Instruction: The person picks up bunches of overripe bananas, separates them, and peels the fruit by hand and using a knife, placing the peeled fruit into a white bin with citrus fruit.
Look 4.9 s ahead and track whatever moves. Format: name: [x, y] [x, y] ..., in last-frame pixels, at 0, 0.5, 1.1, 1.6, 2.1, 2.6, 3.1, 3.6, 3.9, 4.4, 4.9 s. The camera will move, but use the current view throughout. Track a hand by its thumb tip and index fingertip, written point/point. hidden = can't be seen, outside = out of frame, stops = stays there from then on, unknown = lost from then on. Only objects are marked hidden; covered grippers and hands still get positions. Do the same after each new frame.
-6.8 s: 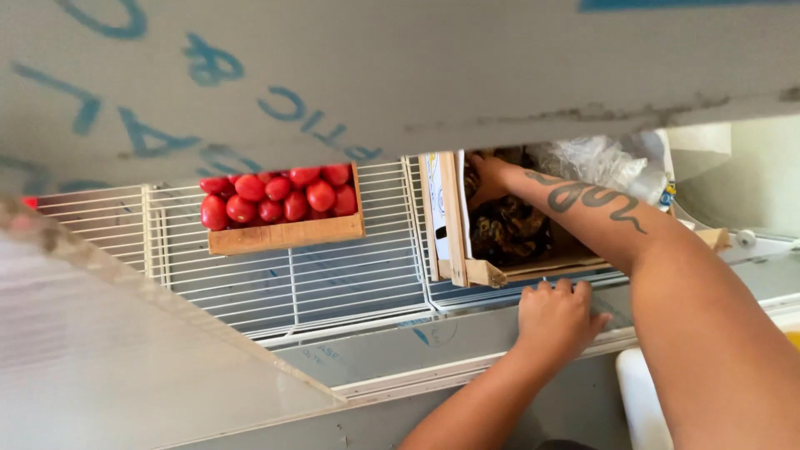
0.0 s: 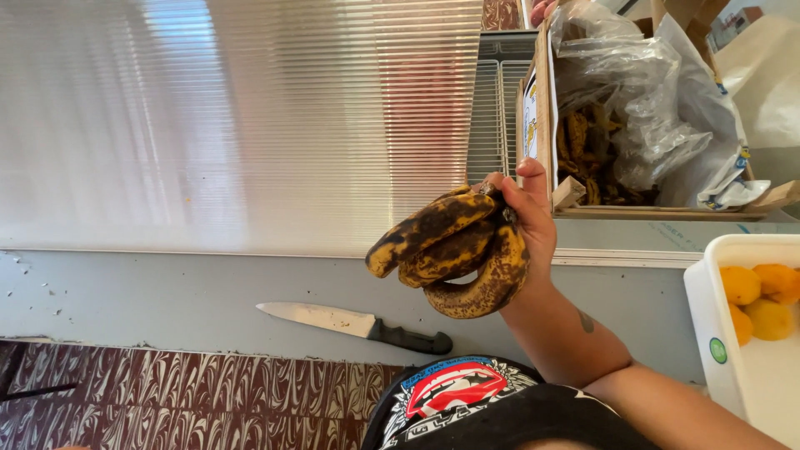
yellow-brown spotted banana bunch: [452, 250] [376, 274] [416, 257] stops
small dark brown banana bunch: hidden [98, 415] [383, 272] [506, 289] [505, 296] [495, 296] [490, 297] [507, 284] [508, 277] stops
single banana: hidden hidden hidden [477, 294] [484, 297] [464, 289] [436, 296] [379, 303] [416, 308] [435, 305] [424, 301]
right hand: [507, 179]/[523, 175] [406, 228]/[418, 225] [465, 269]/[470, 253] [507, 263]/[515, 251] [500, 301]/[518, 259] [488, 283]/[499, 281] [499, 278]/[500, 274] [508, 248]/[516, 250] [513, 256]/[520, 236] [512, 255]/[537, 208] [432, 310]/[429, 296]

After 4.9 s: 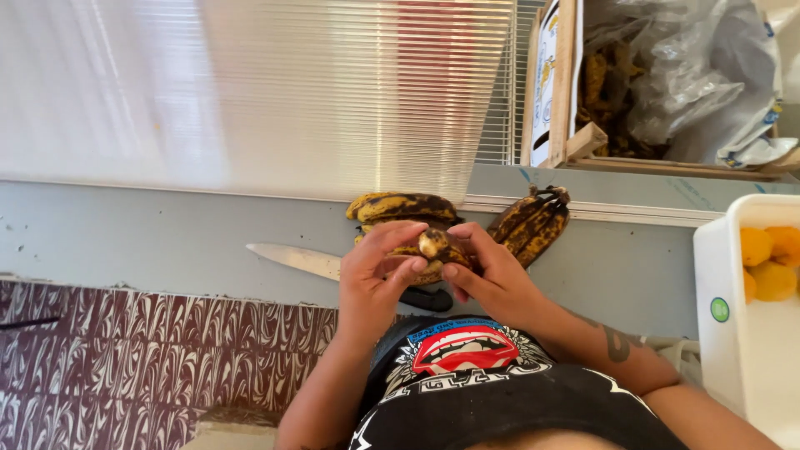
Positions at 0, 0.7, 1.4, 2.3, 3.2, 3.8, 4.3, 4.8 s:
single banana: [438, 254] [357, 312] [349, 285] [263, 344] [255, 340] [317, 325] [291, 334] [243, 340]
large black-handled kitchen knife: [335, 269] [335, 269] [335, 269] [351, 267] [336, 187] [225, 297] [232, 316] [270, 264]
left hand: [427, 259]/[421, 225] [322, 328]/[320, 314] [272, 298]/[289, 313] [214, 330]/[258, 302] [213, 344]/[271, 295] [332, 320]/[313, 303] [316, 324]/[296, 336] [272, 339]/[256, 336]
right hand: [444, 264]/[440, 249] [367, 321]/[358, 285] [354, 275]/[328, 286] [412, 320]/[412, 298] [397, 297]/[383, 281] [388, 310]/[358, 280] [388, 316]/[357, 290] [338, 291]/[306, 262]

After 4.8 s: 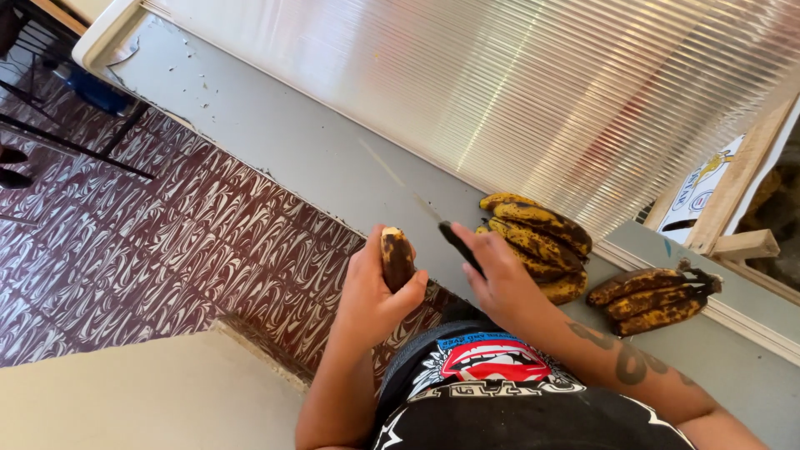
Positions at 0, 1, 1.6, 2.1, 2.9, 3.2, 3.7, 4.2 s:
single banana: [398, 260] [496, 283] [507, 283] [508, 284] [500, 270] [504, 270] [511, 253] [511, 261]
large black-handled kitchen knife: [428, 210] [406, 208] stops
left hand: [423, 271]/[408, 262] [511, 319]/[504, 259] [499, 277]/[499, 267] [497, 277]/[494, 273] [479, 266]/[487, 270] [508, 262]/[488, 257] [495, 246]/[492, 247] [473, 251]/[474, 256]
right hand: [467, 262]/[455, 224] [463, 303]/[479, 291] [477, 290]/[510, 296] [479, 292]/[497, 304] [501, 303]/[470, 277] [491, 304]/[476, 273] [531, 262]/[502, 242] [528, 248]/[519, 295]

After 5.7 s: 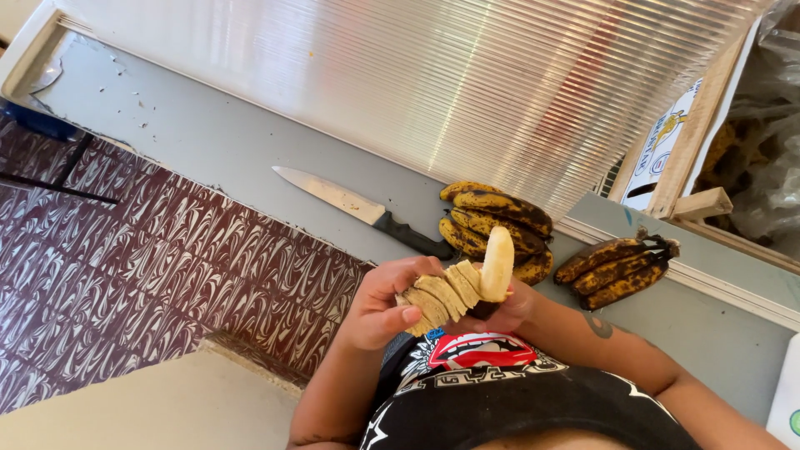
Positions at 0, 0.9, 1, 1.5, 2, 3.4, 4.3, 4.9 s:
single banana: [496, 267] [459, 244] [462, 242] [467, 232] [473, 228] [508, 230] [507, 181] [504, 186]
banana peel: [444, 295] [405, 287] [400, 283] [399, 289] [385, 292] [325, 294] [381, 197] [438, 204]
left hand: [423, 315]/[407, 314] [372, 310]/[371, 303] [362, 302]/[364, 296] [341, 307]/[336, 281] [316, 319]/[303, 285] [223, 323]/[200, 293] [326, 205]/[314, 212] [446, 214]/[431, 212]
right hand: [508, 291]/[469, 296] [482, 255]/[436, 253] [479, 251]/[438, 246] [471, 257]/[440, 252] [478, 257]/[451, 247] [512, 240]/[486, 241] [482, 197]/[475, 182] [453, 199]/[457, 184]

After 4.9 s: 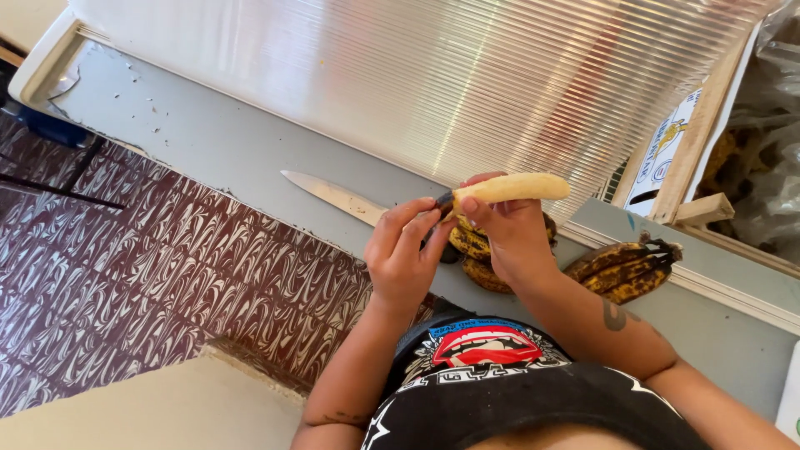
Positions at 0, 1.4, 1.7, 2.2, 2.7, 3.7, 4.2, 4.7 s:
single banana: [510, 188] [526, 198] [448, 230] [384, 268] [405, 289] [722, 328] outside outside
banana peel: [444, 206] [403, 193] stops
large black-handled kitchen knife: [366, 212] [366, 212] [366, 212] [363, 209] [428, 227] outside outside outside
left hand: [454, 214]/[439, 211] [377, 179]/[377, 160] [437, 212]/[453, 206] [366, 238]/[396, 223] [397, 261]/[429, 243] [749, 285]/[751, 305] outside outside
right hand: [460, 199]/[464, 186] [494, 227]/[499, 224] [451, 259]/[468, 253] [402, 249]/[411, 242] [471, 268]/[464, 256] outside outside outside

